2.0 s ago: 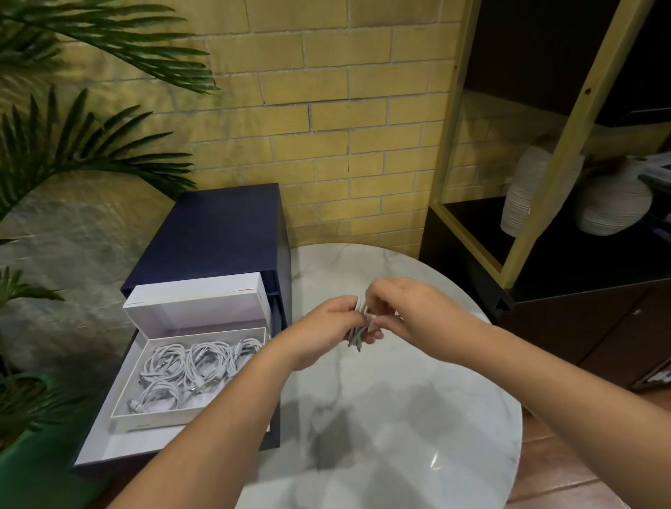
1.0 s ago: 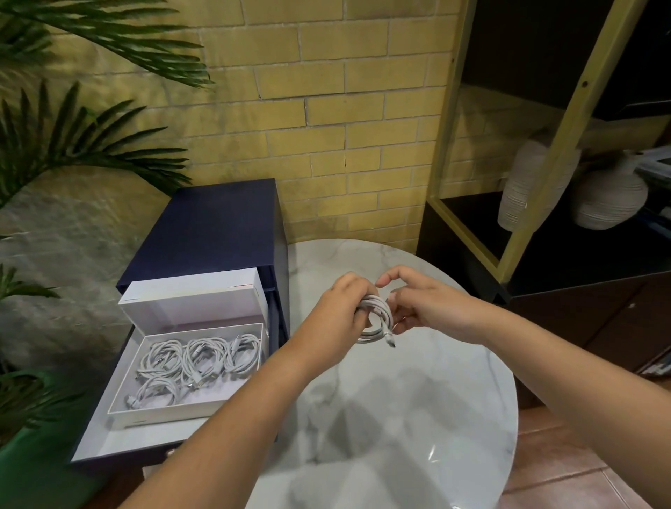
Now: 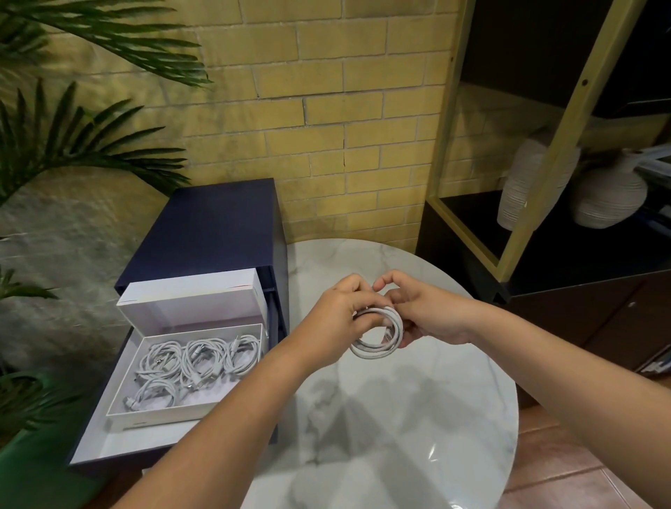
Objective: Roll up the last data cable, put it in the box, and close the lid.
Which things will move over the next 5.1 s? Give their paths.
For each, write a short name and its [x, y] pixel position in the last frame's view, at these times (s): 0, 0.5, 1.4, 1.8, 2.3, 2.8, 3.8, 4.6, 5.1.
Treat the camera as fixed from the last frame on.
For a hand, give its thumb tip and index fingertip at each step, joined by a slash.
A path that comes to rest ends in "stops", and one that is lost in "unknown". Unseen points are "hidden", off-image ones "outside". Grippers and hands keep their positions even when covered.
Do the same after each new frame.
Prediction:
coiled white data cable: [376, 332] [381, 327] [389, 334] [392, 345] [367, 318] [360, 320] [373, 336] [368, 326] [356, 316]
left hand: [389, 318]/[399, 310] [389, 311]/[398, 307] [396, 313]/[409, 315] [401, 325]/[413, 331] [356, 294]/[357, 303] [357, 300]/[362, 306] [380, 303]/[382, 324] [376, 298]/[358, 324] [357, 289]/[346, 312]
right hand: [379, 312]/[370, 295] [376, 298]/[365, 286] [366, 315]/[362, 310] [375, 331]/[367, 318] [380, 313]/[381, 313] [368, 333]/[379, 305] [385, 324]/[375, 335] [385, 275]/[383, 285] [377, 287]/[368, 305]

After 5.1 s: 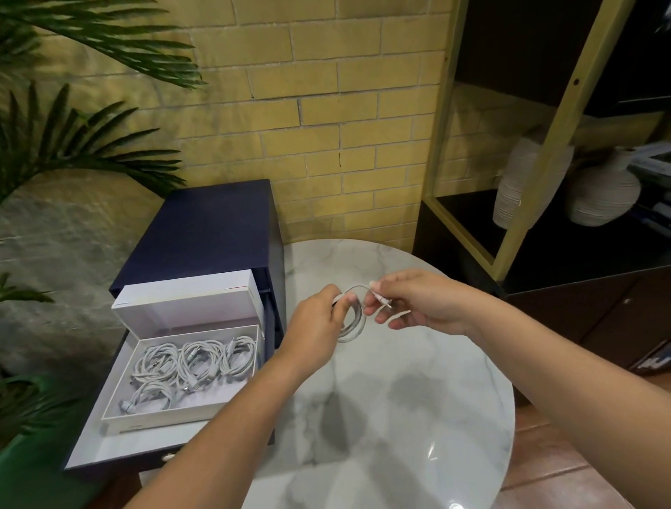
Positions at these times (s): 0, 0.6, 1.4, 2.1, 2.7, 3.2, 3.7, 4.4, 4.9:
coiled white data cable: [351, 316] [362, 316] [364, 296] [359, 298] [359, 303] [355, 304] [359, 309] [365, 304] [360, 313]
left hand: [352, 289]/[341, 312] [349, 284]/[366, 299] [376, 312]/[371, 295] [346, 284]/[349, 304] [350, 287]/[349, 303] [347, 287]/[347, 304] [355, 287]/[357, 307] [347, 306]/[352, 308] [343, 300]/[356, 302]
right hand: [371, 287]/[363, 305] [357, 301]/[359, 300] [373, 293]/[376, 289] [367, 292]/[370, 284] [366, 309]/[377, 297] [369, 304]/[373, 301] [371, 317]/[377, 304] [377, 316]/[376, 293] [366, 314]/[365, 301]

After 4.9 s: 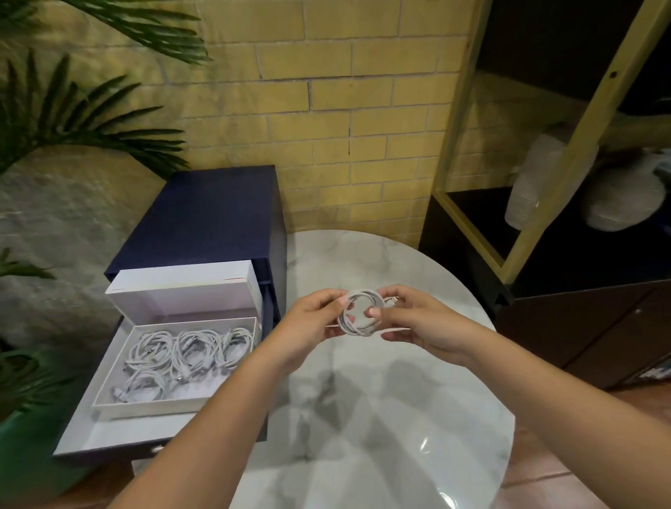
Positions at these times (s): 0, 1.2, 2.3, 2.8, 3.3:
coiled white data cable: [362, 313] [192, 372] [186, 375] hidden hidden
white box lid: [185, 291] [185, 291] [175, 300] [166, 337] [167, 354]
left hand: [344, 298]/[358, 301] [184, 358]/[185, 358] [115, 299]/[105, 277] [105, 333]/[93, 322] [109, 361]/[113, 341]
right hand: [368, 315]/[367, 300] [211, 370]/[202, 359] [224, 299]/[236, 267] [216, 342]/[224, 342] [207, 367]/[218, 340]

